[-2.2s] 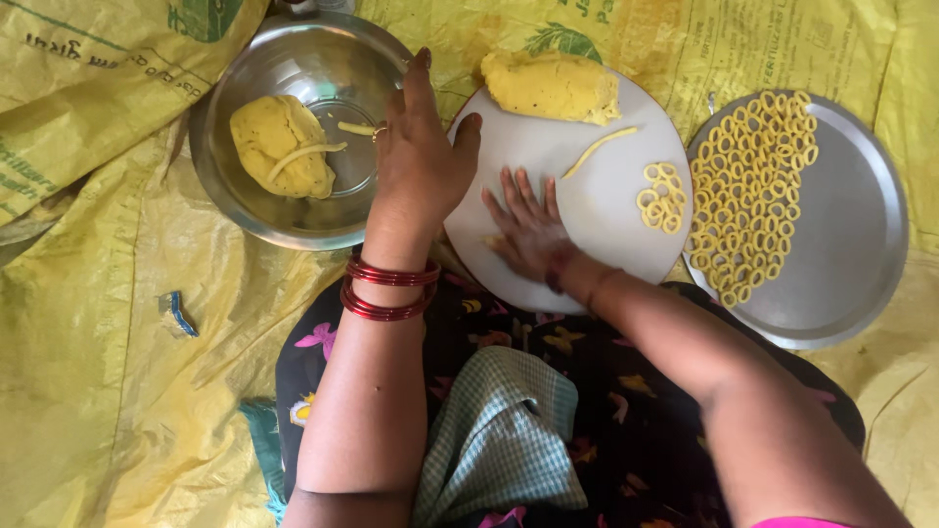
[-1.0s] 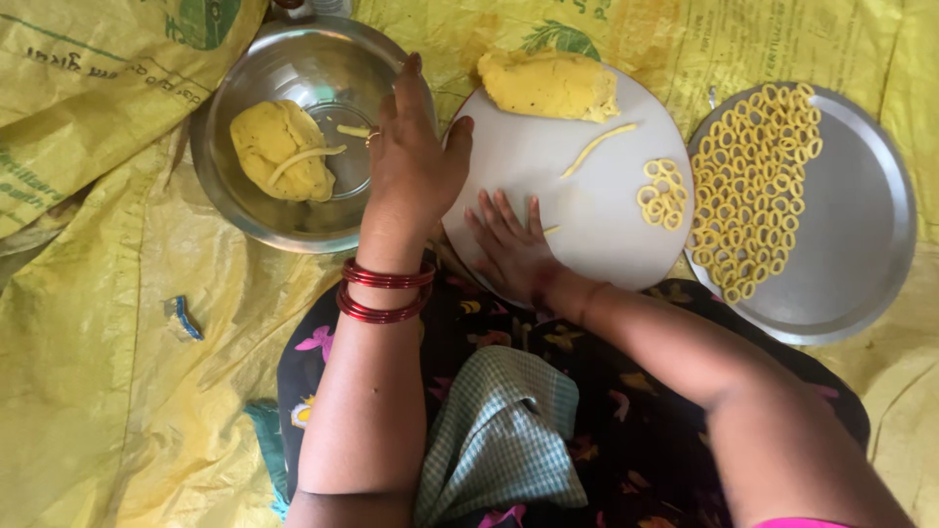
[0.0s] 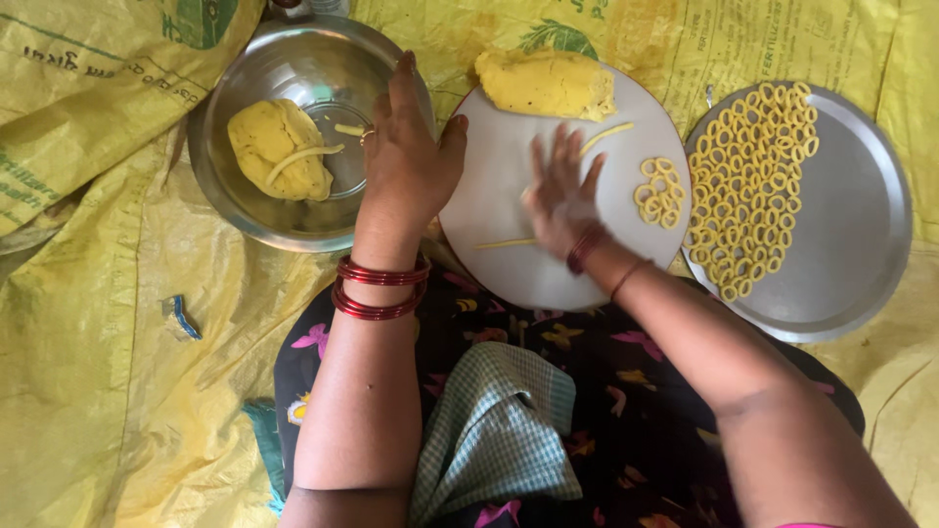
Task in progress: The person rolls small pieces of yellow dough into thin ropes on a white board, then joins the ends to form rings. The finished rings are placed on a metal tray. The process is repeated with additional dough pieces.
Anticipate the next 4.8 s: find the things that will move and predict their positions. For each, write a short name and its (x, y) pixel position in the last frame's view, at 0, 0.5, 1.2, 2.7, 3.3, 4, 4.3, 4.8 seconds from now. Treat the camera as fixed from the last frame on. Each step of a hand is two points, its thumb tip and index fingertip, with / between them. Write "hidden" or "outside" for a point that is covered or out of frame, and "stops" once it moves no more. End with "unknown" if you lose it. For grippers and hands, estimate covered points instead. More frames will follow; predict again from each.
thin yellow dough rope: (508, 243) (492, 197) (522, 238) (513, 239) (570, 248) (585, 220) (582, 221) (585, 206)
left hand: (459, 123)/(399, 50) (458, 122)/(400, 50) (458, 128)/(399, 54) (510, 175)/(481, 141) (545, 205)/(532, 199) (556, 250)/(559, 249) (554, 240)/(550, 250) (559, 229)/(559, 225)
right hand: (520, 197)/(537, 144) (474, 169)/(476, 113) (585, 179)/(599, 122) (539, 248)/(536, 229) (579, 229)/(562, 236) (611, 225)/(609, 206) (611, 221)/(607, 209) (609, 217)/(610, 198)

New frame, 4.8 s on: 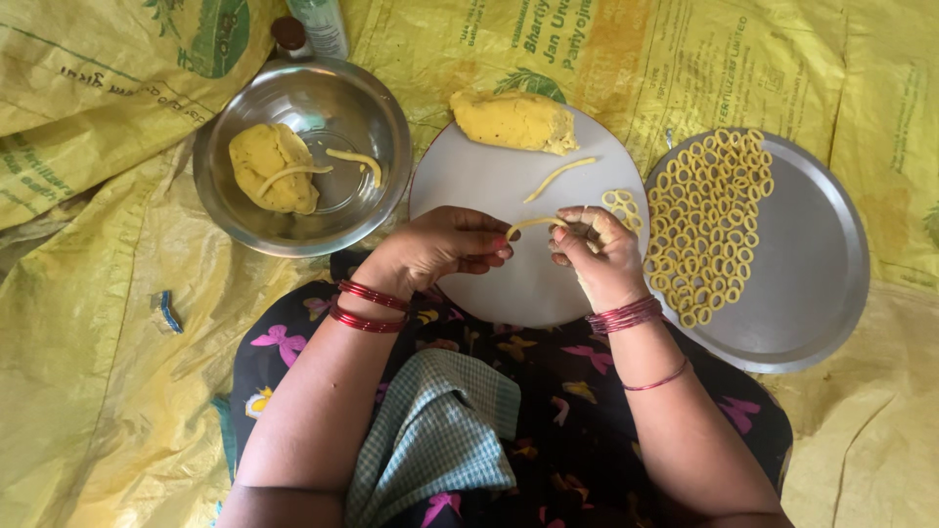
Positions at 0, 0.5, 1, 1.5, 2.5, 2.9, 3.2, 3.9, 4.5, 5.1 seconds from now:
thin yellow dough rope: (536, 221) (519, 233) (524, 230) (524, 237) (558, 249) (555, 250) (553, 251) (551, 254) (553, 253) (551, 238)
left hand: (503, 239)/(509, 237) (503, 214)/(508, 215) (514, 229)/(519, 224) (516, 248)/(511, 232) (505, 218)/(511, 228) (510, 221)/(517, 230) (507, 209)/(525, 229) (512, 237)/(508, 222) (513, 221)/(525, 224) (507, 211)/(514, 224)
right hand: (558, 233)/(560, 216) (526, 252)/(529, 235) (530, 248)/(534, 234) (535, 244)/(537, 231) (561, 228)/(544, 225) (556, 230)/(538, 226) (556, 232)/(538, 228) (553, 234)/(536, 231) (556, 231)/(540, 226) (533, 241)/(519, 216)

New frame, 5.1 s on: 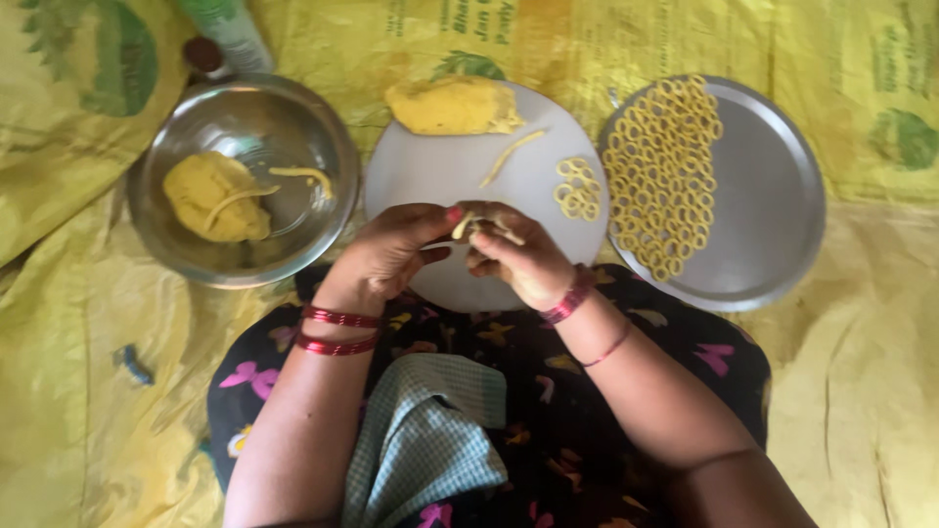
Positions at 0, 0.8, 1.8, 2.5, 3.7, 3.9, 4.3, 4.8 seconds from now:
thin yellow dough rope: (502, 230) (475, 228) hidden (482, 236) (493, 228) (491, 226) (487, 223) (481, 221)
left hand: (448, 212)/(461, 223) (458, 213)/(469, 226) (441, 206)/(445, 204) (375, 169)/(361, 152) (381, 180)/(361, 158) (382, 180)/(360, 158) (383, 180)/(360, 155) (385, 180)/(368, 161)
right hand: (480, 239)/(464, 215) (475, 240)/(472, 228) (587, 172)/(583, 171) (513, 200)/(519, 176) (477, 255)/(499, 202) (471, 264)/(492, 210) (473, 257)/(493, 207) (466, 258)/(487, 207)

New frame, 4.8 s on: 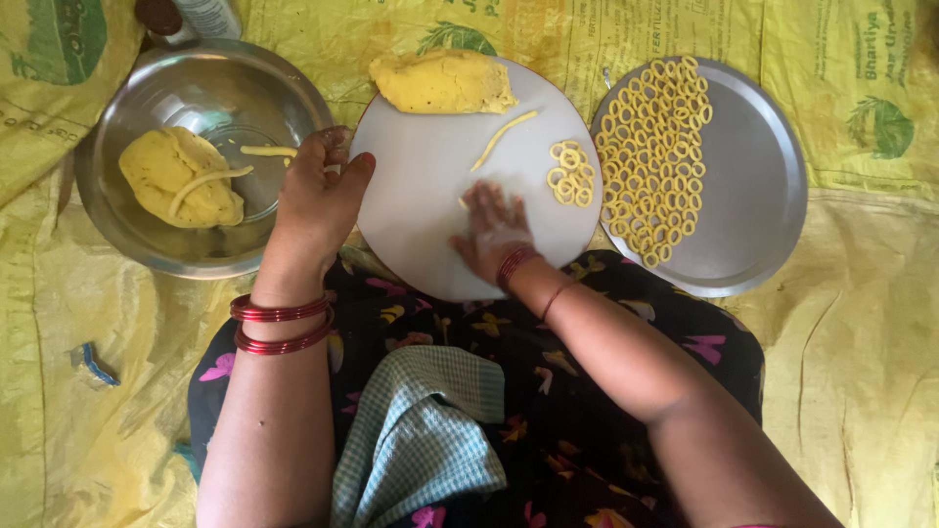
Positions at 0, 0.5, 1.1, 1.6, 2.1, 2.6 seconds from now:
left hand: (368, 161)/(348, 140) (367, 162)/(342, 137) (363, 159)/(339, 137) (364, 159)/(338, 132) (365, 163)/(337, 135) (358, 164)/(329, 136)
right hand: (451, 243)/(471, 189) (443, 241)/(456, 196) (437, 268)/(465, 219) (433, 277)/(458, 226) (439, 272)/(466, 220) (485, 215)/(518, 170)

